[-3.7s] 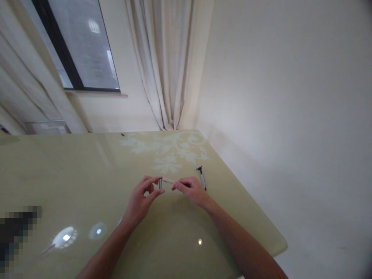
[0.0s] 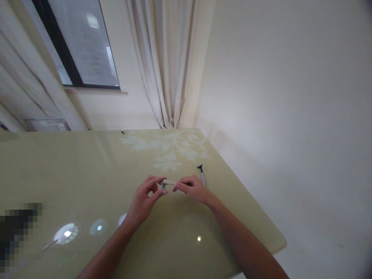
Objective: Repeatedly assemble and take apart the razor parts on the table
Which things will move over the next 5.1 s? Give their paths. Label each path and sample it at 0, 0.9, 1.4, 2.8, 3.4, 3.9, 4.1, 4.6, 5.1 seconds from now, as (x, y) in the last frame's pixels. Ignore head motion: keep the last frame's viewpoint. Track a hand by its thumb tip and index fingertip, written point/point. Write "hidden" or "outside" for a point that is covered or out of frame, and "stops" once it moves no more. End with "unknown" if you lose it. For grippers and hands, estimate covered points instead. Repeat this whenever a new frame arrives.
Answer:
white toothbrush with dark bristles: (173, 184) (171, 189) (173, 187) (173, 185) (170, 191) (173, 186) (169, 189) (171, 184) (170, 187)
right hand: (175, 185)/(173, 191) (173, 189)/(171, 196) (175, 186)/(173, 202) (169, 188)/(179, 195) (171, 190)/(184, 203) (169, 188)/(179, 199) (168, 191)/(183, 201) (171, 185)/(184, 196) (170, 188)/(183, 201)

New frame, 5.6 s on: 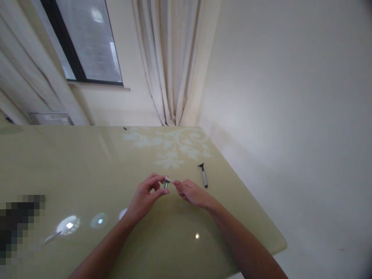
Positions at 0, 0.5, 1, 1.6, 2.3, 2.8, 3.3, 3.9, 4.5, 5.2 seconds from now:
white toothbrush with dark bristles: (173, 182) (170, 188) (172, 179) (172, 187) (175, 184) (216, 153) (215, 166) (216, 163) (221, 174) (221, 174)
black and silver razor handle: (205, 177) (205, 177) (205, 177) (205, 177) (205, 177) (205, 177) (205, 177) (205, 177) (198, 172) (155, 177)
green and black razor cartridge: (166, 184) (164, 181) (165, 183) (165, 181) (163, 180) (186, 178) (192, 171) (191, 171) (168, 173) (139, 175)
dark razor cartridge: (201, 164) (201, 164) (201, 164) (201, 164) (201, 164) (201, 164) (201, 164) (201, 164) (193, 164) (151, 166)
left hand: (167, 188)/(168, 179) (166, 187)/(167, 176) (168, 188)/(168, 180) (167, 189)/(168, 177) (164, 184)/(165, 174) (188, 181)/(186, 174) (193, 171)/(190, 165) (191, 173)/(190, 168) unknown
right hand: (174, 180)/(184, 195) (172, 186)/(184, 198) (173, 180)/(183, 193) (172, 186)/(185, 199) (177, 181)/(187, 196) (214, 152)/(208, 158) (216, 167)/(214, 167) (213, 161)/(214, 163) (197, 173)/(196, 169) (159, 172)/(164, 169)

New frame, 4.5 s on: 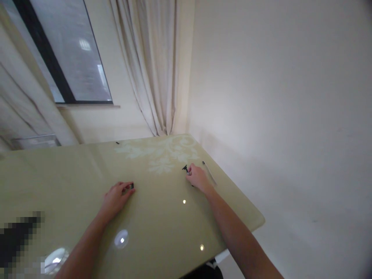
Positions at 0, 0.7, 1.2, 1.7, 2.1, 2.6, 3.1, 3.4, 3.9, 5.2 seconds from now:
white toothbrush with dark bristles: (209, 173) (209, 173) (208, 169) (177, 170) (167, 176) (168, 177) (169, 182) (162, 181) (156, 182) (157, 178)
black and silver razor handle: (189, 174) (149, 185) (149, 185) (148, 184) (149, 184) (148, 185) (149, 186) (148, 186) (144, 188) (159, 188)
green and black razor cartridge: (161, 178) (134, 184) (130, 185) stops
dark razor cartridge: (184, 167) (145, 174) (145, 174) (144, 175) (146, 174) (146, 175) (146, 174) (146, 175) (141, 177) (164, 167)
right hand: (189, 176)/(188, 172) (153, 179)/(157, 176) (211, 171)/(212, 169) (180, 176)/(178, 173) (169, 183)/(166, 180) (168, 184)/(167, 180) (174, 177)/(177, 179) (163, 186)/(166, 186) (153, 190)/(160, 193) (158, 175)/(155, 182)

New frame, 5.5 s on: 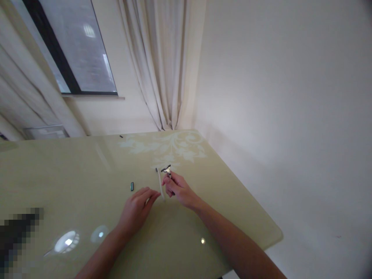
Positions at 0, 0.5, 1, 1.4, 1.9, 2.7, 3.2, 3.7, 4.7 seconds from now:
black and silver razor handle: (169, 176) (158, 192) (159, 193) (158, 192) (183, 167) (200, 161) (185, 166) (170, 184) (170, 196)
green and black razor cartridge: (132, 186) (132, 186) (132, 186) (132, 186) (132, 186) (132, 185) (133, 185) (158, 190) (158, 196)
dark razor cartridge: (166, 168) (152, 190) (151, 192) (151, 192) (170, 185) (192, 170) stops
left hand: (158, 193)/(158, 197) (157, 196)/(158, 182) (157, 200)/(158, 185) (156, 199)/(157, 184) (174, 187)/(172, 178) (159, 182)/(156, 173) (136, 187)/(134, 182) (160, 196)/(159, 185) (161, 197)/(166, 195)
right hand: (165, 178)/(163, 184) (158, 189)/(167, 203) (158, 190)/(168, 202) (158, 190)/(167, 201) (186, 157)/(183, 172) (204, 151)/(199, 165) (179, 163)/(183, 175) (160, 192)/(162, 193) (165, 200)/(161, 195)

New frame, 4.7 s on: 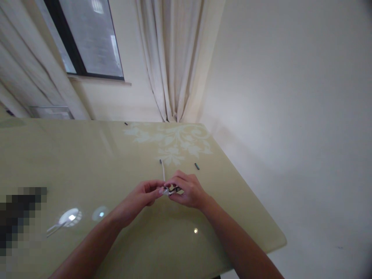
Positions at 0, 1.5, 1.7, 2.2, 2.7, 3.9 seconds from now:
black and silver razor handle: (174, 189) (172, 184) (173, 184) (173, 184) (172, 182) (190, 163)
green and black razor cartridge: (163, 189) (158, 179) (158, 179) (159, 178) (159, 176) (187, 153)
left hand: (165, 189)/(169, 187) (159, 185)/(160, 172) (159, 185)/(160, 172) (159, 184)/(161, 172) (159, 182)/(161, 172) (163, 189)/(169, 180)
right hand: (168, 193)/(165, 187) (167, 184)/(161, 184) (167, 185)/(162, 188) (167, 183)/(163, 188) (167, 182)/(162, 186) (191, 155)/(188, 159)

